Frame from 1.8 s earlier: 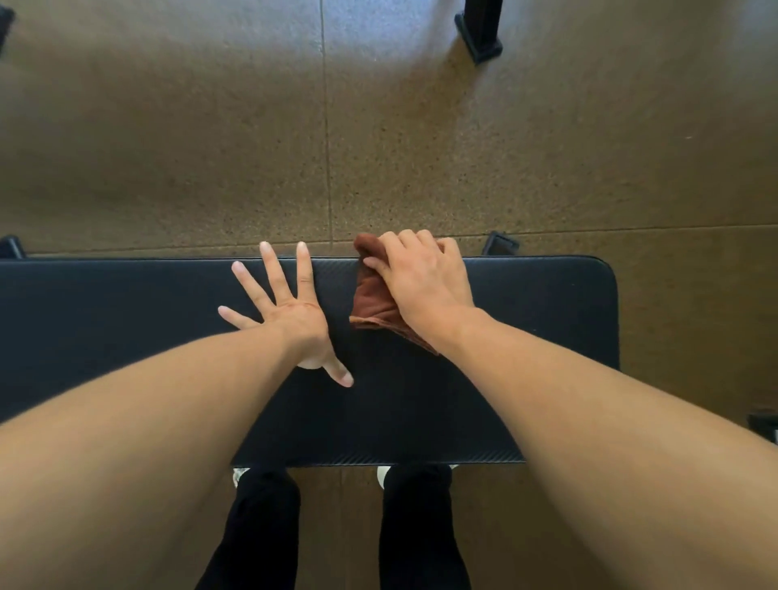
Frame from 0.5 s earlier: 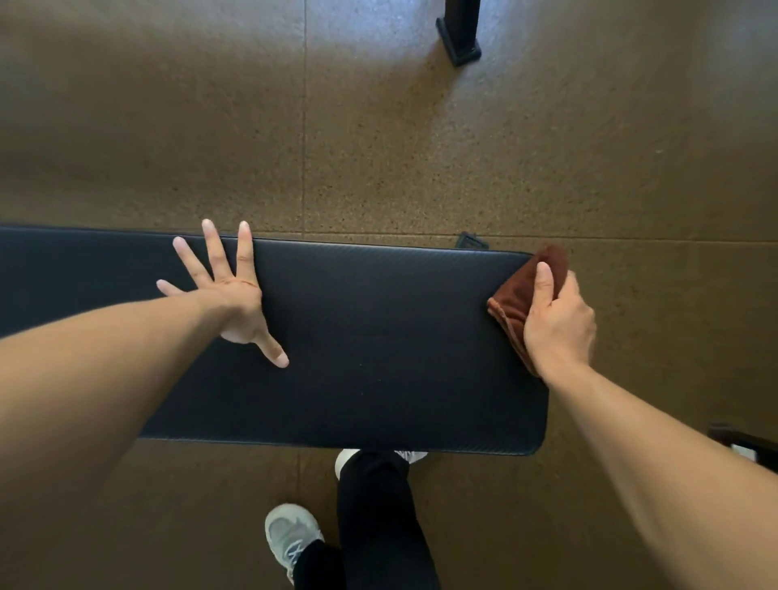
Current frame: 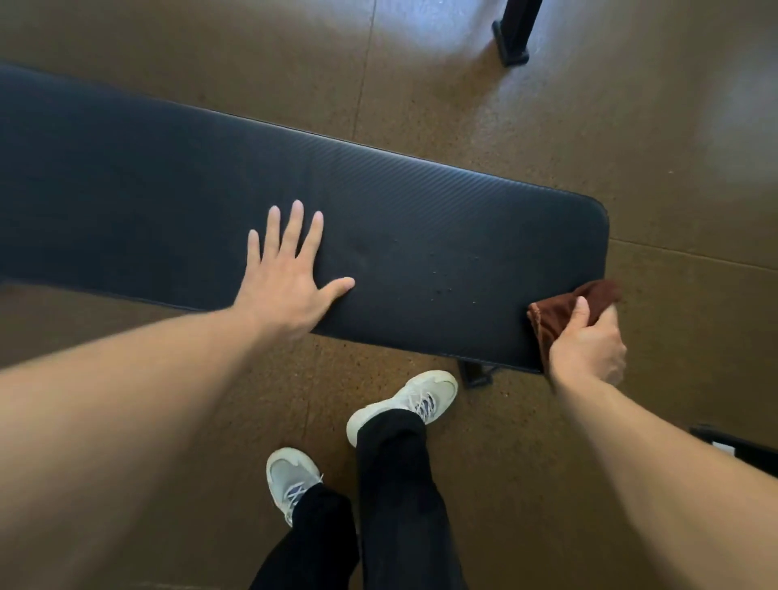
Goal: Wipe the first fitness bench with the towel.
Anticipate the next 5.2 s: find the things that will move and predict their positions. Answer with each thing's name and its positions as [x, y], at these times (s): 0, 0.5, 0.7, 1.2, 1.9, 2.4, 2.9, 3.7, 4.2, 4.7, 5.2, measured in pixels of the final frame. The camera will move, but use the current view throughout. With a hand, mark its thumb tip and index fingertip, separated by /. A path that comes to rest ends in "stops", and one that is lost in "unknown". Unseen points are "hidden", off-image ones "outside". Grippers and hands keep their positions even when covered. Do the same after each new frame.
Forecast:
brown towel: [569, 319] [482, 284] [377, 256] [486, 234] [381, 273] [178, 251] [141, 238] [163, 266] [155, 259] [391, 300] [572, 335]
left hand: [358, 279]/[315, 211] [341, 362]/[294, 265] [336, 366]/[292, 266] [349, 372]/[289, 264] [301, 385]/[278, 315] [201, 436]/[150, 381] [176, 415]/[128, 356] [184, 411]/[138, 359] [214, 453]/[190, 405] [365, 373]/[358, 319] [527, 301]/[535, 255]
right hand: [592, 297]/[612, 301] [438, 311]/[448, 283] [337, 293]/[336, 257] [475, 236]/[477, 200] [364, 335]/[359, 291] [188, 318]/[151, 262] [147, 324]/[129, 263] [155, 309]/[72, 243] [187, 313]/[110, 280] [408, 363]/[366, 329] [577, 393]/[555, 348]

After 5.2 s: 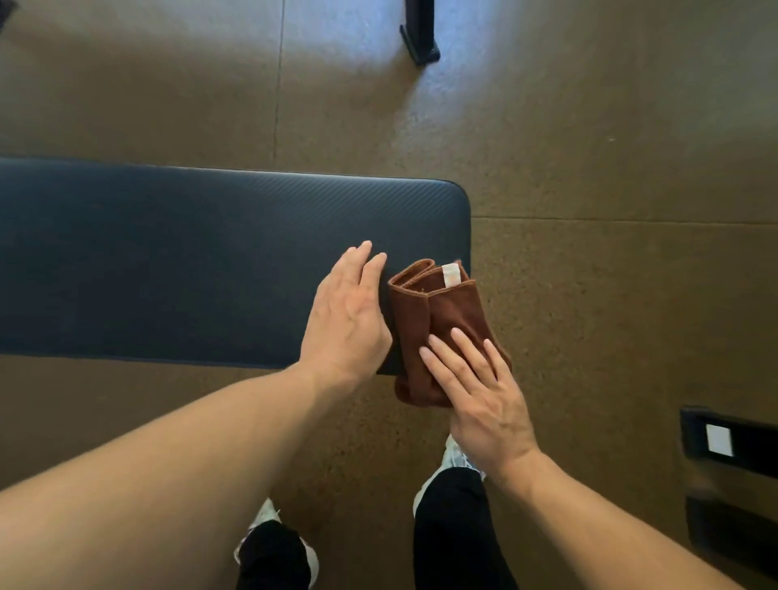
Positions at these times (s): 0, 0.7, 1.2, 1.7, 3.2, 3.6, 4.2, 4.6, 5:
brown towel: [445, 328] [463, 297] [456, 278] [441, 248] [447, 224] [450, 311] [411, 393] [402, 312] [385, 317]
left hand: [373, 299]/[376, 250] [433, 218]/[405, 172] [441, 219]/[410, 167] [357, 286]/[381, 162] [358, 286]/[381, 155] [358, 291]/[383, 160] [339, 392]/[315, 276] [318, 408]/[315, 277] [331, 403]/[309, 277]
right hand: [458, 392]/[426, 345] [453, 268]/[467, 250] [460, 234]/[474, 212] [454, 178]/[459, 176] [420, 167]/[408, 169] [453, 263]/[482, 242] [409, 391]/[441, 366] [363, 386]/[360, 312] [394, 387]/[357, 329]

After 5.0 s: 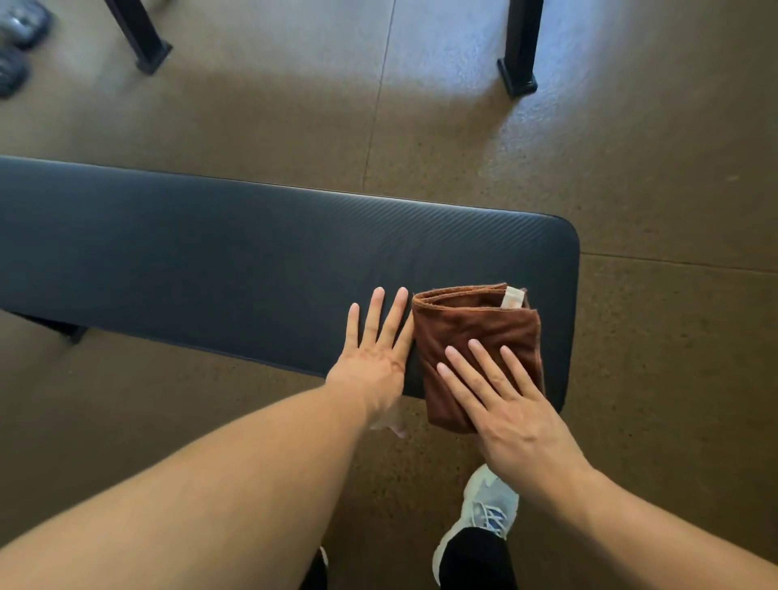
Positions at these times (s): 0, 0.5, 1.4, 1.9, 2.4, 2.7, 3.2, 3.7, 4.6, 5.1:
brown towel: [477, 350] [459, 341] [316, 330] [299, 327] [42, 284] [37, 279] [207, 233] [479, 249] [316, 334] [176, 407]
left hand: [411, 429]/[407, 301] [387, 375]/[396, 297] [258, 405]/[248, 340] [240, 406]/[213, 344] [53, 407]/outside [89, 456]/[47, 396] [157, 321]/[111, 255] [409, 295]/[371, 241] [340, 418]/[331, 339] [78, 448]/[106, 413]
right hand: [477, 424]/[448, 358] [450, 406]/[415, 347] [335, 400]/[291, 342] [319, 387]/[275, 339] [60, 320]/[0, 281] [59, 322]/outside [218, 251]/[188, 205] [498, 260]/[489, 195] unknown

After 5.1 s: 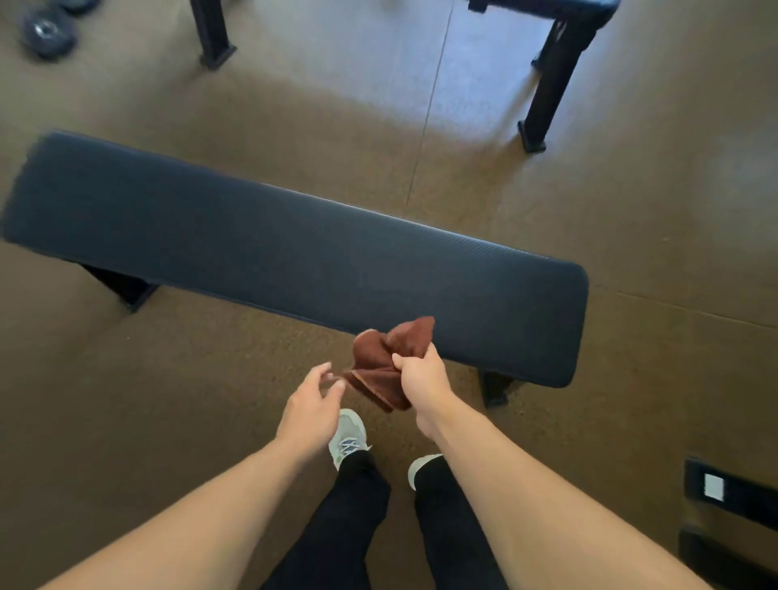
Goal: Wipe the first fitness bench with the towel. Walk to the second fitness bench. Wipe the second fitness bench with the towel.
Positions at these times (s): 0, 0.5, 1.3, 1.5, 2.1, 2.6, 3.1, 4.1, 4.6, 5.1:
brown towel: [389, 362] [595, 376] outside outside outside outside outside outside outside outside
left hand: [338, 382]/[332, 364] [638, 349]/[579, 339] outside outside outside outside outside [506, 14]/outside [560, 10]/outside outside
right hand: [397, 355]/[404, 337] [567, 416]/[582, 333] outside outside outside outside outside [512, 16]/outside [601, 27]/[574, 4] outside

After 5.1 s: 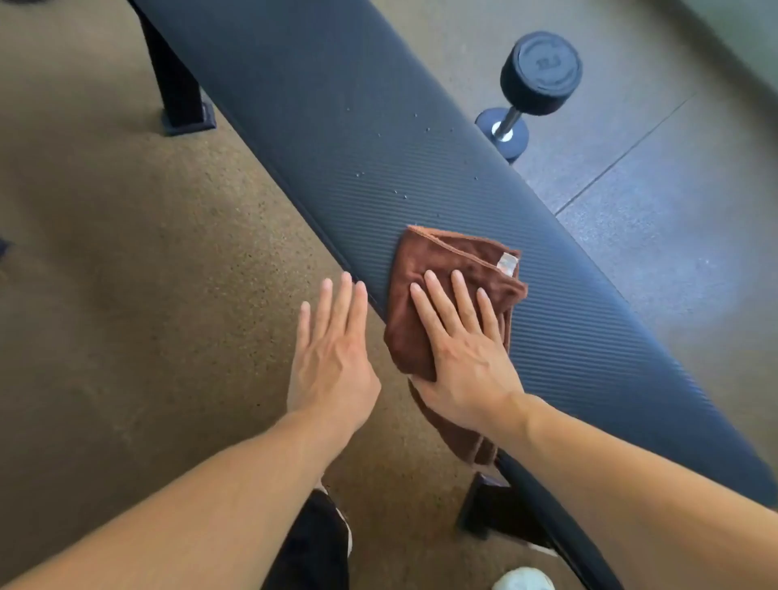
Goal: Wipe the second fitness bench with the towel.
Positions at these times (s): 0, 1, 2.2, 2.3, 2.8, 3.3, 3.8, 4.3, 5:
brown towel: [452, 322] [354, 198] [352, 166] [293, 100] outside [249, 63] [332, 127] outside outside
left hand: [352, 347]/[349, 269] [280, 272]/[265, 171] [224, 159]/[262, 92] [182, 129]/[206, 51] [57, 6]/outside [176, 134]/[204, 56] [246, 208]/[285, 149] [83, 6]/outside outside
right hand: [408, 371]/[417, 286] [318, 258]/[321, 184] [288, 219]/[322, 164] [234, 150]/[262, 95] outside [225, 121]/[219, 57] [277, 181]/[295, 126] outside outside

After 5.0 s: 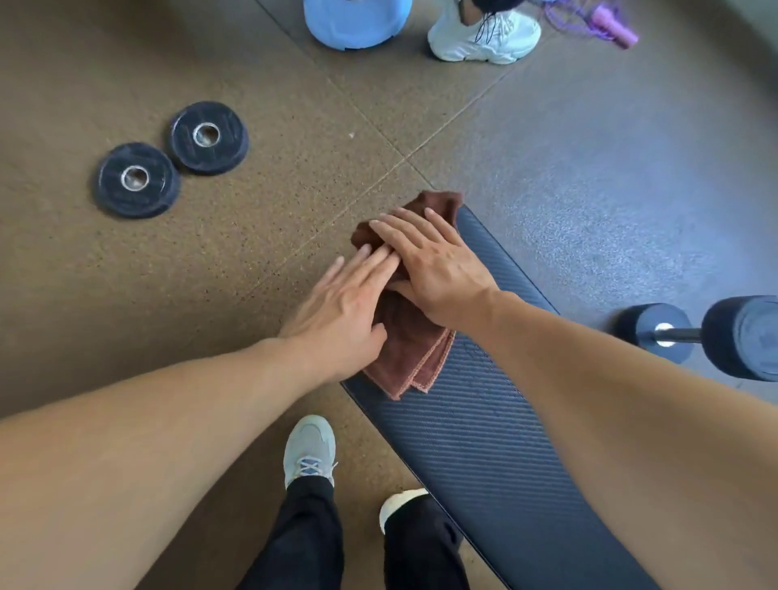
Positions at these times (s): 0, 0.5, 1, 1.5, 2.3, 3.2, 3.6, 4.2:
brown towel: [411, 298] [509, 356] [453, 287] [538, 374] [518, 382] [484, 341] [636, 487] outside
left hand: [384, 317]/[392, 238] [405, 392]/[396, 254] [400, 395]/[396, 256] [406, 395]/[405, 250] [405, 398]/[408, 252] [390, 392]/[402, 256] [612, 552]/[653, 403] [650, 585]/[694, 431]
right hand: [381, 277]/[378, 223] [523, 379]/[538, 314] [413, 257]/[449, 206] [556, 335]/[568, 310] [538, 342]/[562, 312] [461, 341]/[483, 302] [661, 456]/[668, 432] outside

